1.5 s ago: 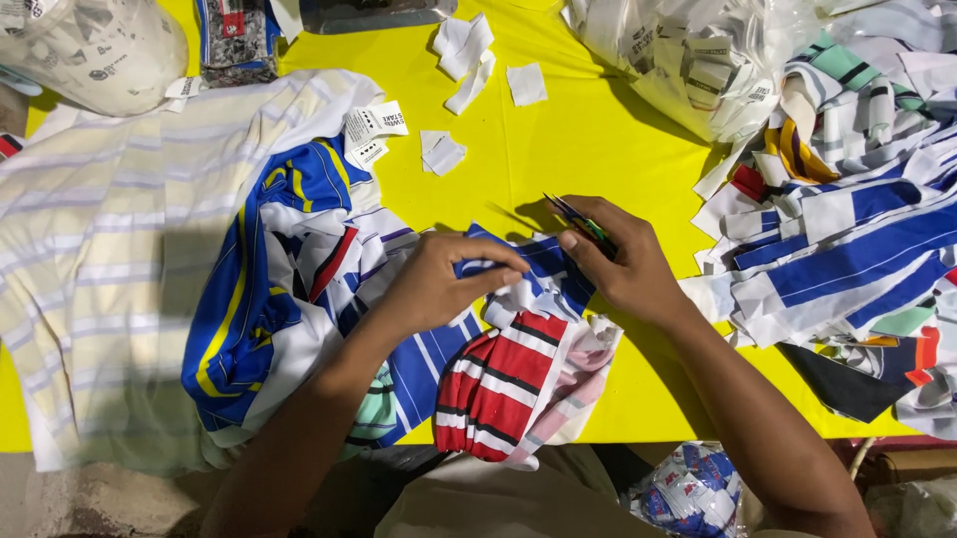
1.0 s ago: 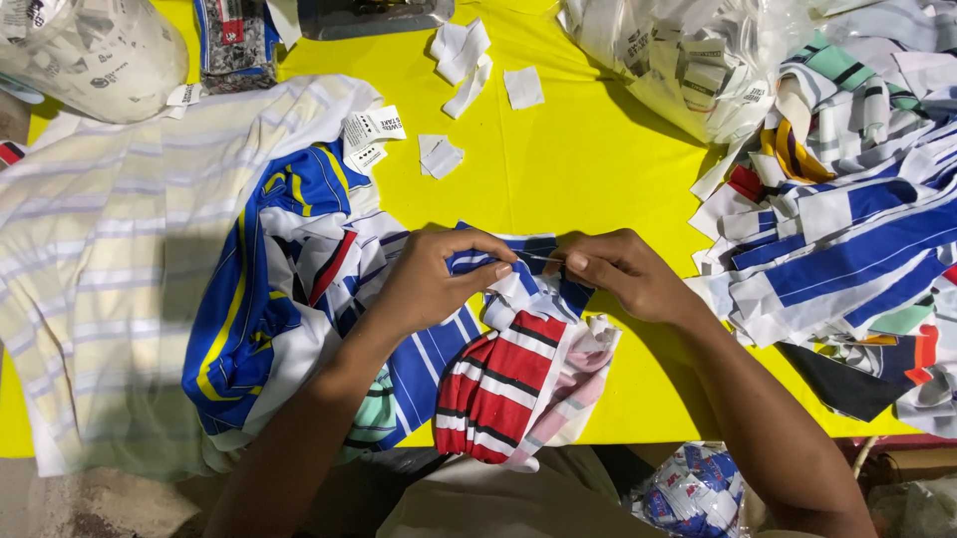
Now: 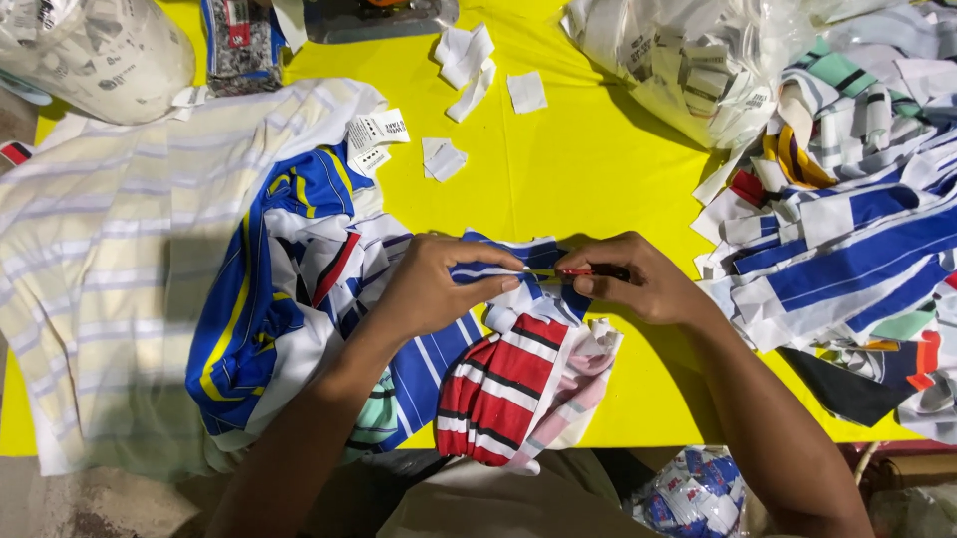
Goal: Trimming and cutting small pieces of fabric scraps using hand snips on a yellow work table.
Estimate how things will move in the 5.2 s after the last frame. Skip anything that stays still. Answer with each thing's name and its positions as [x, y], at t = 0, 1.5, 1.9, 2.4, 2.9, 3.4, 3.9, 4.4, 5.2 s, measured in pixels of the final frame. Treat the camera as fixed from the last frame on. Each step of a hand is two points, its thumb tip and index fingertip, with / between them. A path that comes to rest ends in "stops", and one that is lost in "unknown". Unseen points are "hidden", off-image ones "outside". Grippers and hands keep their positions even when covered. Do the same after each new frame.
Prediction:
left hand: [514, 280]/[523, 265] [517, 278]/[526, 252] [517, 276]/[526, 248] [515, 278]/[525, 249] [517, 278]/[526, 249] [514, 273]/[524, 244] [518, 275]/[528, 245] [516, 279]/[528, 249] [514, 282]/[527, 255]

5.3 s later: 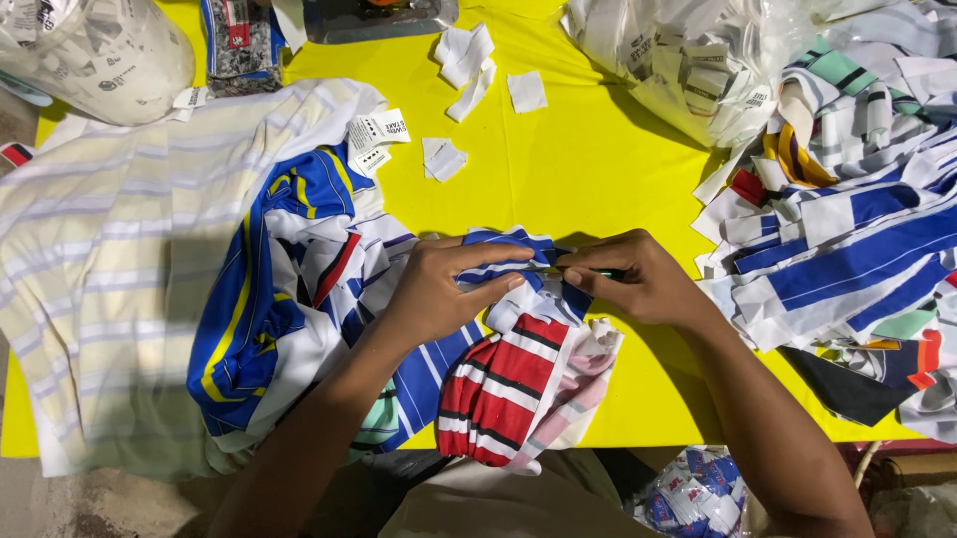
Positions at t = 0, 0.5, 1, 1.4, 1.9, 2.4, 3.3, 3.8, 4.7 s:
right hand: [572, 270]/[541, 266] [569, 272]/[538, 270] [566, 273]/[534, 272] [565, 273]/[533, 274] [569, 271]/[537, 272] [565, 275]/[536, 271] [556, 280]/[528, 280] stops

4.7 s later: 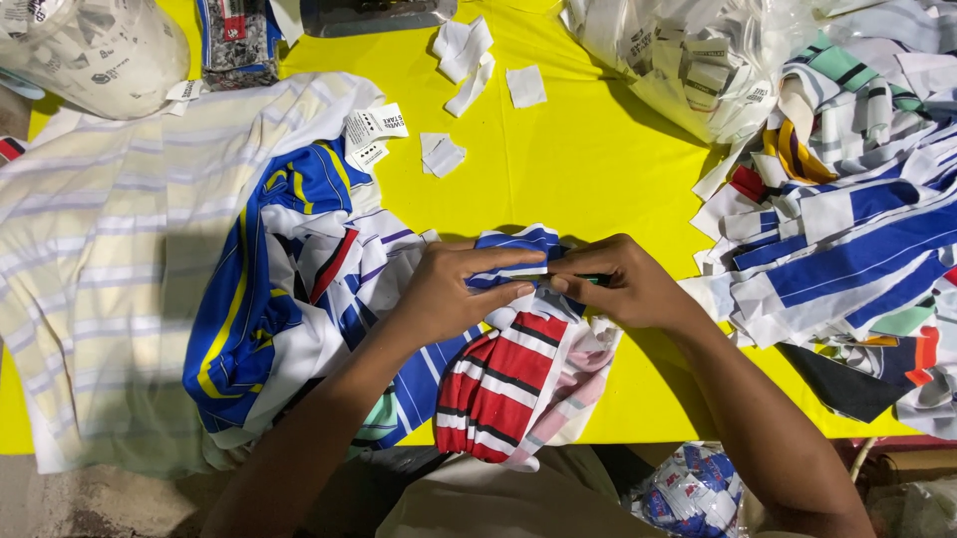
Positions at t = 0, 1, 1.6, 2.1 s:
small hand snips: [565, 275] [563, 267] [587, 248] [579, 247]
blue fabric piece with white stripes: [523, 260] [513, 260] [528, 276] [523, 285]
left hand: [525, 289]/[537, 257] [503, 278]/[529, 238] [520, 289]/[539, 233] [517, 302]/[514, 264]
right hand: [556, 279]/[525, 276] [575, 267]/[542, 266] [556, 276]/[535, 252] [550, 277]/[542, 267]

